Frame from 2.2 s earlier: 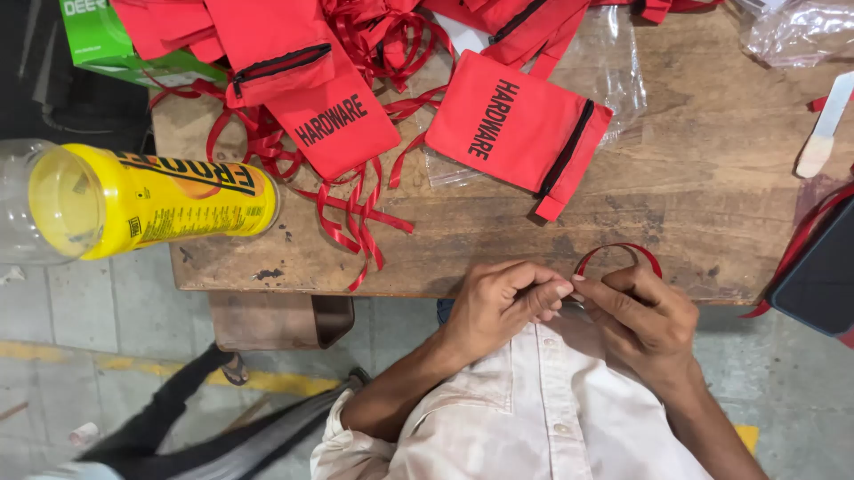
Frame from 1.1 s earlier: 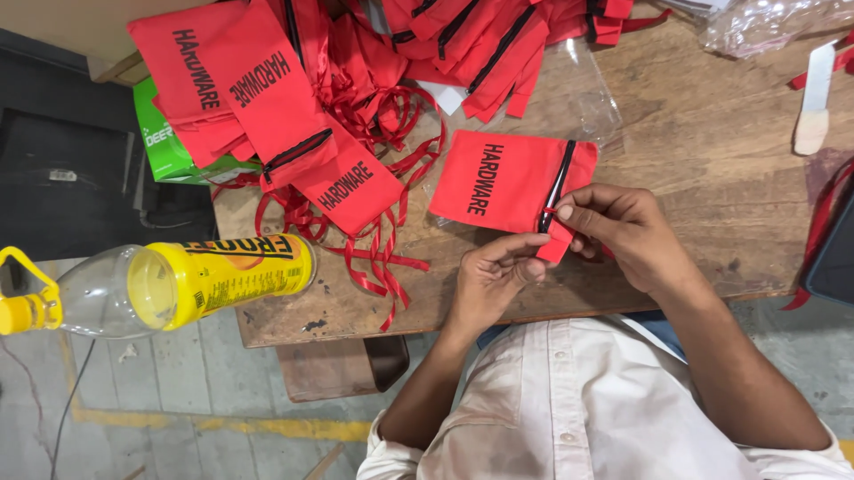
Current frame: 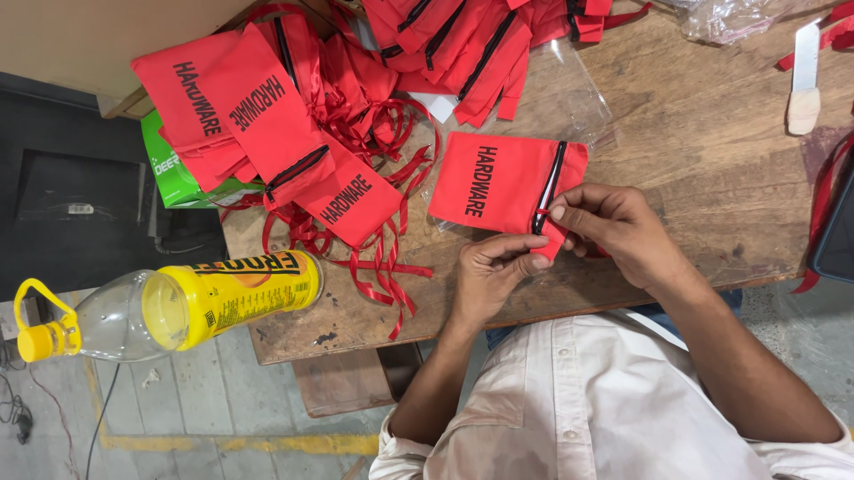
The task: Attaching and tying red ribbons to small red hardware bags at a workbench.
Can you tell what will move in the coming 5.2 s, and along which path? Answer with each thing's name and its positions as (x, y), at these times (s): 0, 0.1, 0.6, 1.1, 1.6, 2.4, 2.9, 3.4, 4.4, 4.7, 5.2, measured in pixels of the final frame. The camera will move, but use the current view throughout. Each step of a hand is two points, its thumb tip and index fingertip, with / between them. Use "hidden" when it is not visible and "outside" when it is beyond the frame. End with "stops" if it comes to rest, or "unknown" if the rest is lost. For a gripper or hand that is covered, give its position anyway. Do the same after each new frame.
red satin ribbon: (595, 251) (594, 249) (610, 204) (613, 207) (614, 219) (614, 219) (615, 215) (616, 217) (607, 217) (613, 216) (620, 217)
right hand: (561, 212)/(551, 215) (564, 213)/(554, 218) (587, 260)/(589, 246) (575, 260)/(575, 249) (575, 264)/(580, 239) (594, 268)/(593, 236) (603, 266)/(586, 230) (576, 259)/(574, 248) (575, 264)/(565, 247) (573, 256)/(571, 233) (570, 256)/(564, 236)

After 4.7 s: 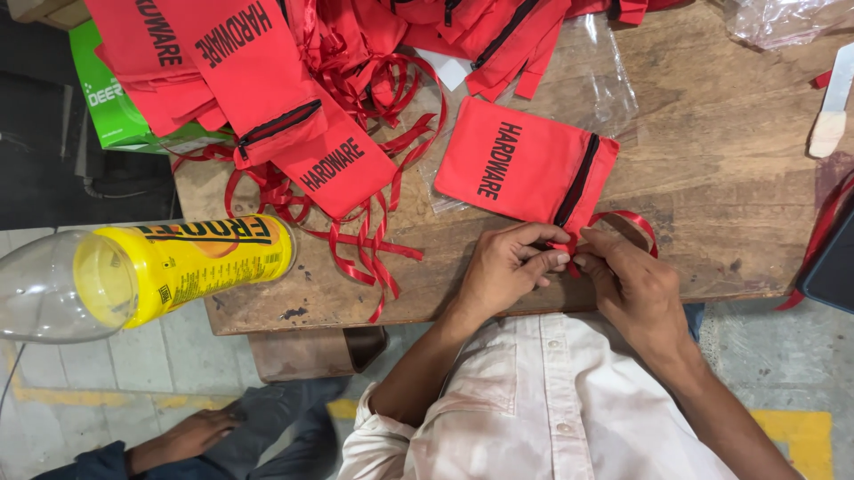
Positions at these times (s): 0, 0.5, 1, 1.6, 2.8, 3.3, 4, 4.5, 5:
red HARDWARE zipper pouch: (527, 165) (530, 163) (530, 167) (518, 167) (578, 183) (518, 212) (536, 276) stops
red satin ribbon: (634, 220) (638, 222) (634, 229) (565, 260) (521, 291) hidden hidden (514, 201) (523, 216)
left hand: (564, 256)/(568, 239) (551, 244)/(554, 236) (548, 246)/(553, 238) (571, 279)/(563, 266) (511, 238)/(522, 218) (512, 246)/(519, 225) (529, 249)/(518, 220) (525, 237)/(517, 215) (525, 231)/(510, 219)
right hand: (586, 256)/(587, 233) (583, 256)/(580, 235) (569, 257)/(564, 237) (573, 231)/(568, 230) (551, 253)/(550, 238) (573, 254)/(529, 235) (564, 227)/(552, 211) (545, 203)/(528, 202) (539, 235)/(527, 216)

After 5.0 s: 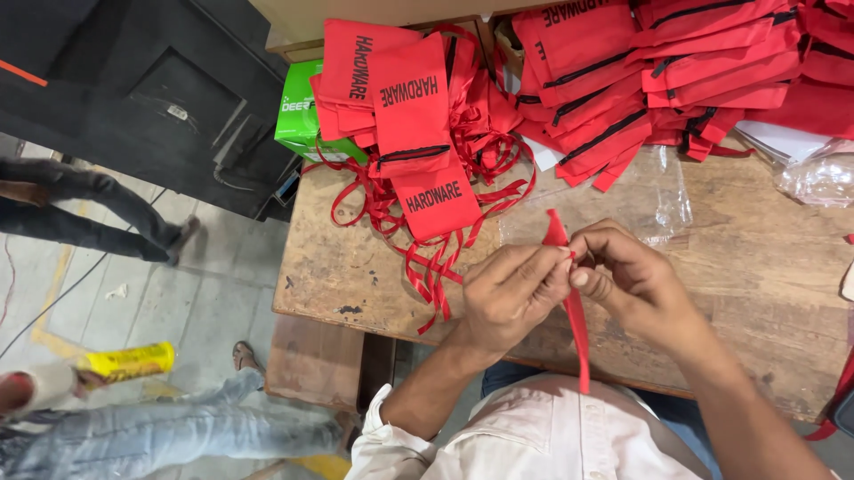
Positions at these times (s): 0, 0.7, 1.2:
left hand: (569, 264)/(560, 249) (546, 263)/(557, 258) (569, 273)/(575, 260)
right hand: (578, 274)/(570, 257) (586, 257)/(595, 252) (590, 269)/(597, 261)

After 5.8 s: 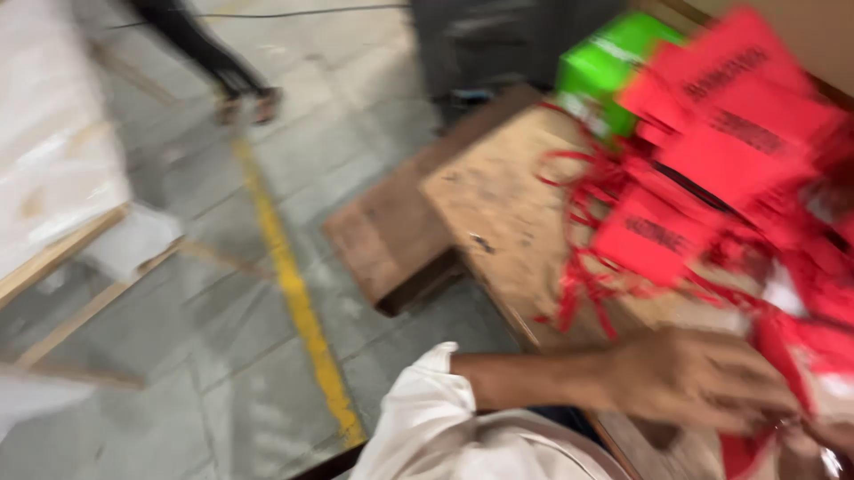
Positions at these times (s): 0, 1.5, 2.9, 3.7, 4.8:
red HARDWARE zipper pouch: (767, 387) (680, 337) (706, 401) (695, 402) (733, 396)
red satin ribbon: hidden hidden (741, 375) (728, 386) (761, 402)
left hand: (751, 422)/(785, 405) (689, 371)/(695, 356) (719, 371)/(722, 370) (721, 385)/(725, 380) (751, 385)/(758, 372)

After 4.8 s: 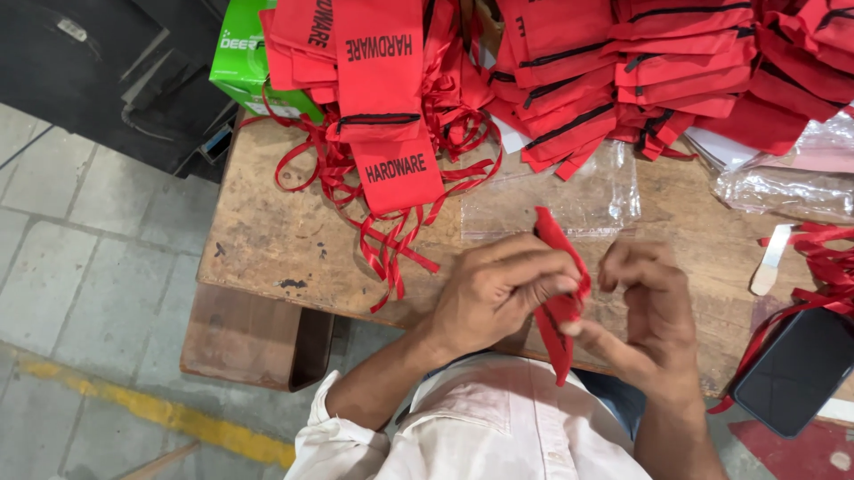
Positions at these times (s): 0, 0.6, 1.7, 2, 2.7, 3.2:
red HARDWARE zipper pouch: (560, 296) (615, 314) (588, 326) (586, 304) (567, 312) (563, 296)
red satin ribbon: (582, 287) (541, 222) (497, 247) (469, 235) (472, 246) (480, 266)
left hand: (568, 277)/(567, 262) (434, 213)/(461, 194) (376, 196)/(391, 182) (349, 194)/(352, 182) (331, 206)/(333, 190) (339, 214)/(341, 203)
right hand: (580, 314)/(596, 288) (627, 253)/(638, 262) (583, 301)/(584, 292) (562, 304)/(573, 259) (577, 288)/(580, 262) (564, 304)/(577, 278)

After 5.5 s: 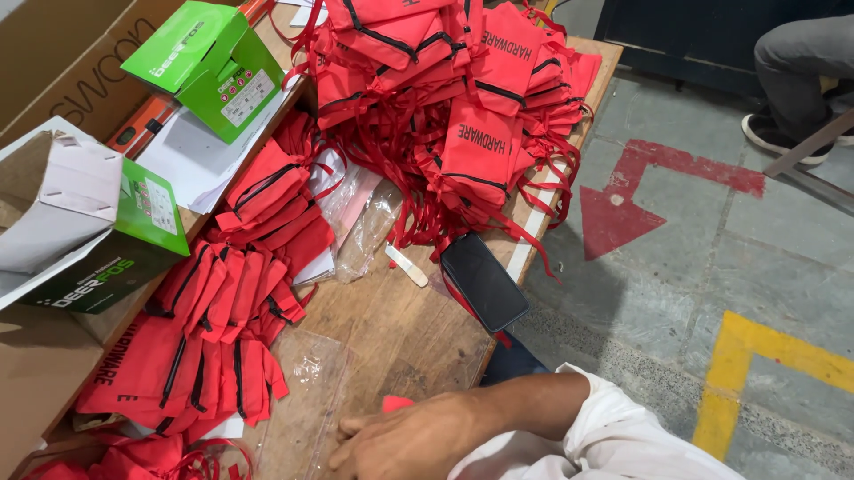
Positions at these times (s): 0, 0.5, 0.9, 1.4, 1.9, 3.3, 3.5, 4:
red HARDWARE zipper pouch: (398, 407) (351, 449) (334, 406) (328, 431) (53, 438) outside outside hidden
red satin ribbon: hidden (304, 465) (352, 321) (315, 361) (269, 401) hidden hidden hidden
right hand: outside (329, 463)/(321, 437) (348, 342)/(349, 322) (373, 379)/(358, 362) (167, 443)/(106, 460) (354, 465)/(340, 463) (420, 453)/(412, 452) (444, 407)/(444, 398)

